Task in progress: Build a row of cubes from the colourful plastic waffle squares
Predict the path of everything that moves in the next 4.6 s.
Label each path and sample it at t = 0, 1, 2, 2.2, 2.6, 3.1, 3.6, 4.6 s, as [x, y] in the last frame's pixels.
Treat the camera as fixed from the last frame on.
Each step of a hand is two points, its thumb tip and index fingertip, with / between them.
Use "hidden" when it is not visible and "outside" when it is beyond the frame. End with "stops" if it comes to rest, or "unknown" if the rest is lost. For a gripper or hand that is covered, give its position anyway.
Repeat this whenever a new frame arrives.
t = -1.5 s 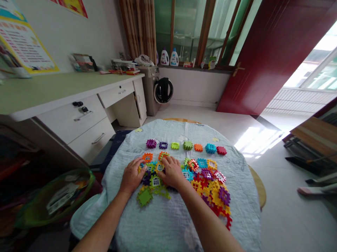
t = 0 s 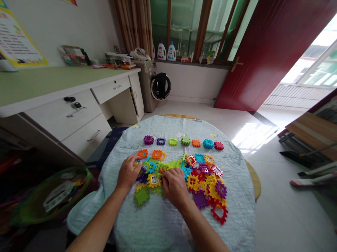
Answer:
orange window waffle square: [157, 155] [157, 155] [157, 155] [155, 154] [161, 152] [170, 152] [174, 149] [189, 138]
right hand: [163, 178]/[161, 180] [183, 161]/[180, 150] [160, 155]/[160, 149] [156, 157]/[157, 151] [164, 150]/[163, 151] [171, 156]/[171, 155] [172, 152]/[173, 145] [188, 143]/[188, 135]

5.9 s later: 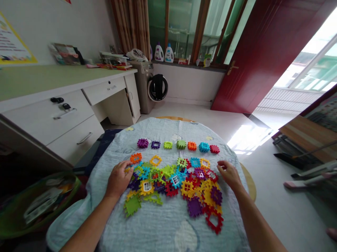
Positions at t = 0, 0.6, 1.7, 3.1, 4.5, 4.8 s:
left hand: [132, 167]/[132, 164] [130, 166]/[131, 165] [131, 167]/[132, 166] [130, 167]/[132, 166] [151, 168]/[150, 164] [150, 170]/[148, 165]
right hand: [218, 166]/[217, 164] [219, 169]/[217, 168] [163, 192]/[162, 172] [162, 172]/[165, 167] [153, 178]/[149, 159] [154, 179]/[150, 166]

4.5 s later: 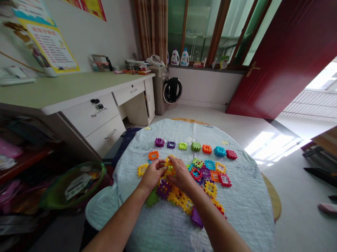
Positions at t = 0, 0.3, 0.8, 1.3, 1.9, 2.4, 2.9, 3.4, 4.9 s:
small stack of yellow waffle squares: [170, 169] [169, 168] [172, 175] [176, 175] [173, 175] [173, 174] [174, 177] [146, 145] [147, 142]
left hand: [169, 166]/[167, 162] [168, 168]/[166, 163] [167, 180]/[174, 169] [170, 181]/[176, 166] [171, 181]/[176, 166] [171, 181]/[175, 167] [172, 183]/[177, 169] [143, 150]/[146, 143] [144, 147]/[147, 141]
right hand: [170, 176]/[166, 158] [171, 177]/[167, 164] [175, 183]/[170, 170] [177, 182]/[173, 166] [175, 185]/[174, 167] [176, 180]/[178, 170] [179, 184]/[176, 171] [241, 183]/[239, 180] [240, 184]/[239, 180]

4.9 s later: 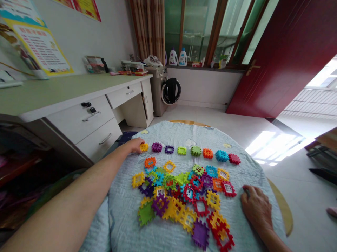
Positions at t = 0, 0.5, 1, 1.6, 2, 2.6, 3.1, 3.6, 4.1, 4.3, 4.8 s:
solid yellow waffle square: [170, 208] [170, 208] [170, 208] [170, 208] [170, 208] [170, 208] [170, 208] [171, 214] [170, 217] [171, 218] [174, 219]
purple window waffle square: [160, 205] [160, 205] [160, 205] [160, 205] [162, 205] [159, 193] [157, 184] stops
left hand: [140, 153]/[144, 145] [140, 154]/[146, 141] [138, 180]/[143, 171] [138, 188]/[143, 172] [163, 213]/[168, 195] [167, 207]/[174, 197] [169, 208]/[174, 199] [173, 227]/[175, 202] [165, 228]/[173, 204] [168, 229]/[176, 209] [167, 232]/[179, 212]

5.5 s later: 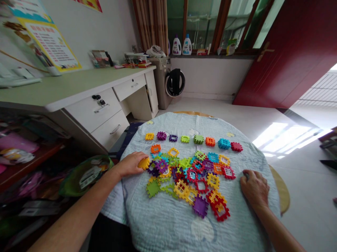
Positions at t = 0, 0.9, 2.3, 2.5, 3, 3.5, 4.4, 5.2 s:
yellow open waffle square: [144, 165] [145, 165] [151, 136] stops
solid yellow waffle square: [143, 163] [145, 163] [151, 135] stops
purple window waffle square: [162, 167] [162, 167] [162, 167] [162, 167] [163, 166] [171, 179] [170, 183] [170, 183]
left hand: [143, 170]/[149, 159] [144, 169]/[148, 163] [149, 141]/[153, 131] [150, 140]/[153, 127] [164, 169]/[163, 161] [166, 183]/[174, 173] [152, 172]/[155, 159] [166, 189]/[175, 173]

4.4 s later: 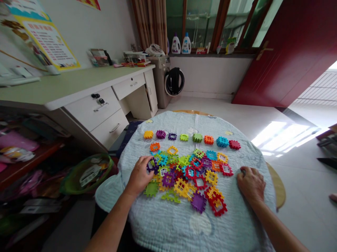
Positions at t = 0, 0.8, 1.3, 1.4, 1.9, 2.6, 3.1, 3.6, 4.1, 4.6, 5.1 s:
dark purple open waffle square: [152, 165] [150, 167] [149, 167] [145, 164] [148, 163] hidden hidden [145, 169] hidden hidden hidden
solid dark purple waffle square: hidden hidden hidden hidden hidden hidden [156, 171] [151, 168] [145, 167] stops
left hand: [151, 170]/[155, 157] [165, 186]/[174, 170] [151, 171]/[151, 160] [147, 169]/[145, 158] [155, 170]/[157, 166] [156, 173]/[159, 166] [153, 176]/[154, 166] [148, 171]/[149, 165] [142, 161]/[142, 169] [151, 172]/[145, 164] [144, 170]/[149, 157]

